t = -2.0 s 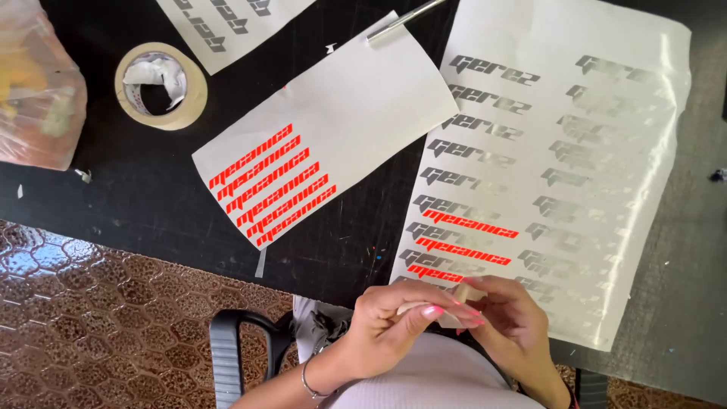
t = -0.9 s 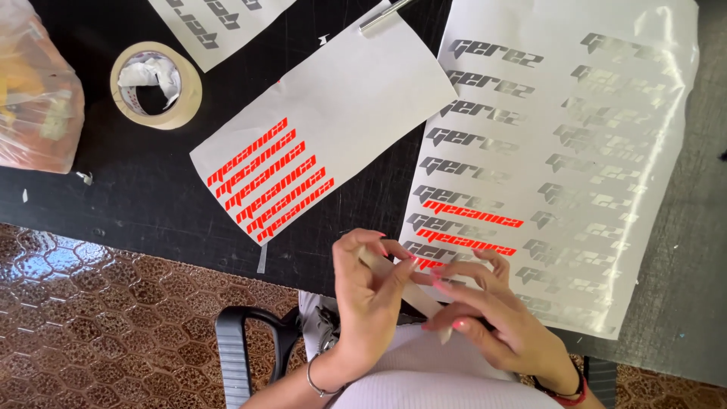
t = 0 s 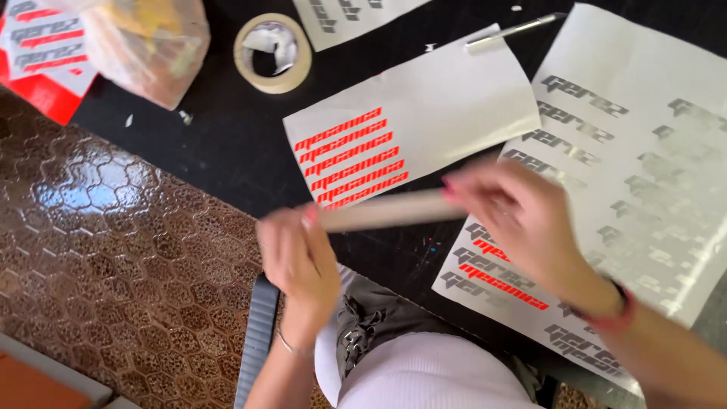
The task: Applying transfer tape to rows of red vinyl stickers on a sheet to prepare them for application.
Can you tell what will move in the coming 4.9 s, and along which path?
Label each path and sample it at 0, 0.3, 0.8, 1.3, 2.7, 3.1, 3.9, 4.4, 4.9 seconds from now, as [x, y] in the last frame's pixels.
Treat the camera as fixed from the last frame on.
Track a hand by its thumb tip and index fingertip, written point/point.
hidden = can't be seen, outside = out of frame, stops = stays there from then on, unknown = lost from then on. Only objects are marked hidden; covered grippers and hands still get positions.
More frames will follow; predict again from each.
strip of masking tape: [384, 211] [325, 109] [337, 127] [342, 130] [363, 125] [342, 138] [371, 125] [381, 116] [376, 121]
left hand: [310, 218]/[312, 207] [273, 131]/[271, 151] [290, 141]/[288, 160] [295, 144]/[281, 145] [362, 166]/[350, 124] [301, 205]/[280, 167] [376, 175]/[364, 132] [384, 157]/[376, 117] [372, 168]/[370, 124]
right hand: [457, 198]/[451, 186] [368, 85]/[374, 71] [374, 103]/[380, 94] [374, 108]/[380, 91] [393, 101]/[390, 83] stops

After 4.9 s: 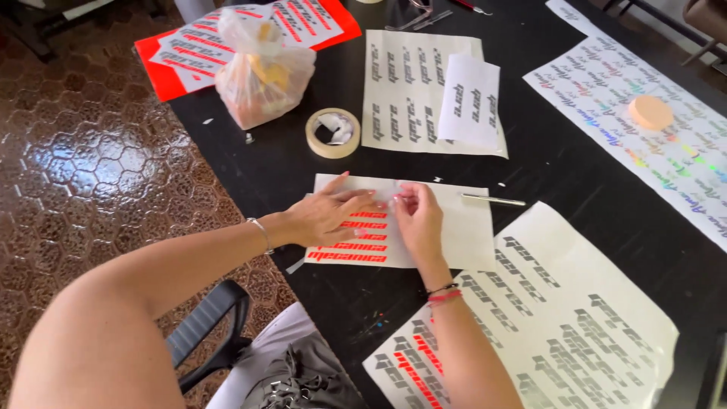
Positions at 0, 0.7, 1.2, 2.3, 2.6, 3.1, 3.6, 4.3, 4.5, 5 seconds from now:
strip of masking tape: [379, 204] [371, 205] [372, 207] [353, 205] [353, 204] [352, 203] [379, 205] [379, 203] [369, 201] [363, 200]
red mecanica vinyl sticker: [376, 204] [376, 204] [376, 204] [376, 204] [349, 204] [348, 204] [364, 205] [375, 204] [365, 202] [357, 201]
left hand: [361, 233]/[374, 203] [360, 237]/[374, 207] [362, 234]/[377, 213] [319, 231]/[322, 205] [347, 250]/[348, 216] [338, 235]/[332, 208] [358, 238]/[373, 207] [347, 240]/[366, 207] [331, 243]/[350, 205] [310, 246]/[326, 203]
right hand: [396, 198]/[403, 187] [394, 197]/[407, 190] [391, 207]/[407, 213] [393, 205]/[403, 215] [385, 199]/[390, 207] [385, 196]/[384, 206] [399, 199]/[400, 210] [403, 197]/[401, 208] stops

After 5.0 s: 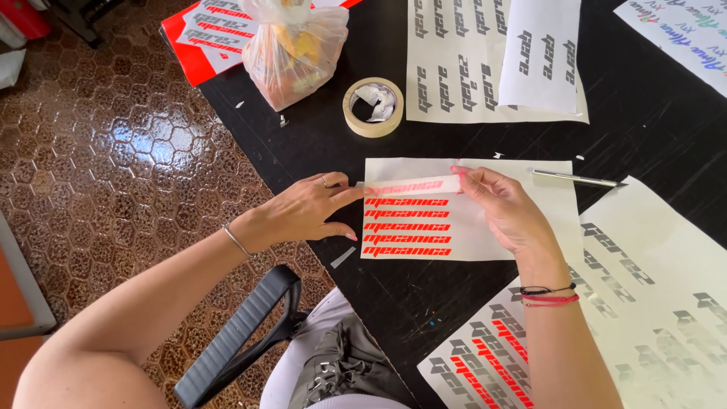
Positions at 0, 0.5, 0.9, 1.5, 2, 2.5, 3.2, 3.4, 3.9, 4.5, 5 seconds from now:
strip of masking tape: [411, 186] [410, 185] [403, 193] [559, 256] [558, 369] [551, 378] [550, 365] [549, 365] [550, 363] [549, 363] [546, 347]
red mecanica vinyl sticker: [404, 187] [404, 185] [395, 193] outside [609, 364] [596, 360] [601, 343] [601, 344] [602, 343] [599, 342] [603, 323]
left hand: [355, 238]/[369, 190] [351, 235]/[357, 192] [369, 204]/[370, 178] [465, 203]/[467, 187] [515, 317]/[533, 316] [515, 316]/[518, 321] [499, 303]/[525, 317] [498, 302]/[525, 317] [493, 299]/[526, 316] [490, 301]/[524, 317] [514, 284]/[542, 297]
right hand: [461, 175]/[461, 193] [463, 177]/[463, 193] [437, 199]/[443, 206] [684, 302]/[685, 340] outside outside outside outside [604, 408]/outside [599, 407]/outside [585, 401]/outside

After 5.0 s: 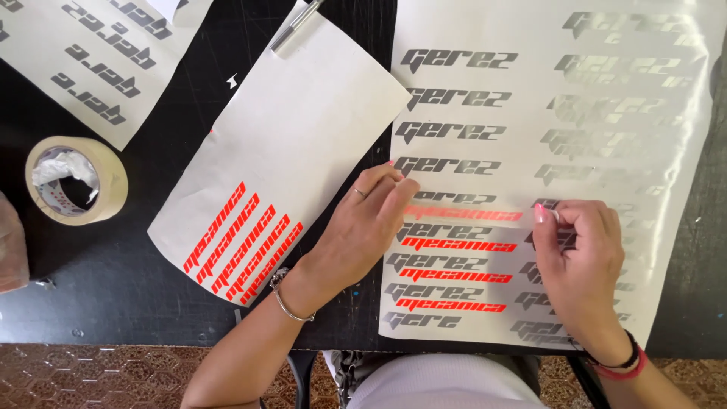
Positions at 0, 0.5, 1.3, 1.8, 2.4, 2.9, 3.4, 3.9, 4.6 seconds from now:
red mecanica vinyl sticker: [465, 214] [445, 210] [454, 215] [459, 218] [465, 214] [457, 221] [471, 213] [466, 205] [451, 226]
right hand: [542, 213]/[554, 231] [543, 214]/[553, 232] [540, 210]/[551, 229] [545, 213]/[551, 228] [541, 211]/[551, 229] [554, 200]/[565, 218] [554, 200]/[565, 216] [553, 198]/[566, 215] [528, 242]/[518, 228]

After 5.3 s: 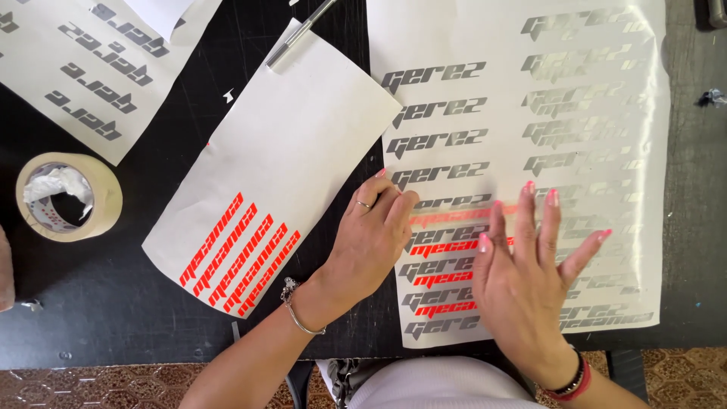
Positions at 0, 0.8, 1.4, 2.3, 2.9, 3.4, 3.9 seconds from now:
strip of masking tape: [470, 214] [479, 216] [515, 213] [515, 211] [521, 208] [522, 210] [468, 217]
red mecanica vinyl sticker: [466, 215] [517, 209] stops
left hand: [390, 204]/[410, 204] [405, 205]/[414, 203] [390, 222]/[412, 214] [391, 246]/[425, 219] [390, 249]/[416, 221] [393, 246]/[420, 222] [394, 249]/[423, 223]
right hand: [484, 236]/[492, 206] [414, 257]/[418, 220] [419, 218]/[430, 225] [421, 213]/[436, 222] [436, 211]/[451, 219] [433, 216]/[447, 225] [441, 223]/[455, 207]

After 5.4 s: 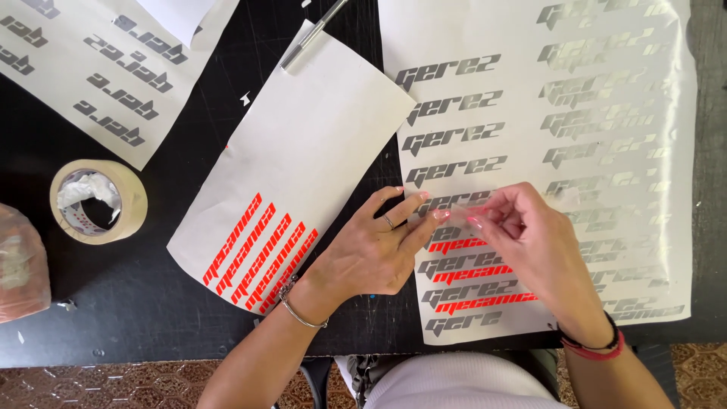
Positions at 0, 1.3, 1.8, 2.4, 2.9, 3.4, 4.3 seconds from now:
strip of masking tape: [468, 212] [479, 217] [472, 214] [470, 210] [477, 210] [480, 209] [491, 214]
left hand: [411, 239]/[444, 211] [432, 243]/[455, 213] [434, 247]/[457, 210] [415, 235]/[448, 204] [443, 242]/[455, 206] [438, 240]/[455, 206] [444, 243]/[461, 204]
right hand: [478, 223]/[488, 215] [483, 223]/[494, 223] [479, 224]/[485, 223] [494, 223]/[500, 213] [495, 218]/[503, 218] [502, 216]/[513, 214] [514, 217]/[525, 215]

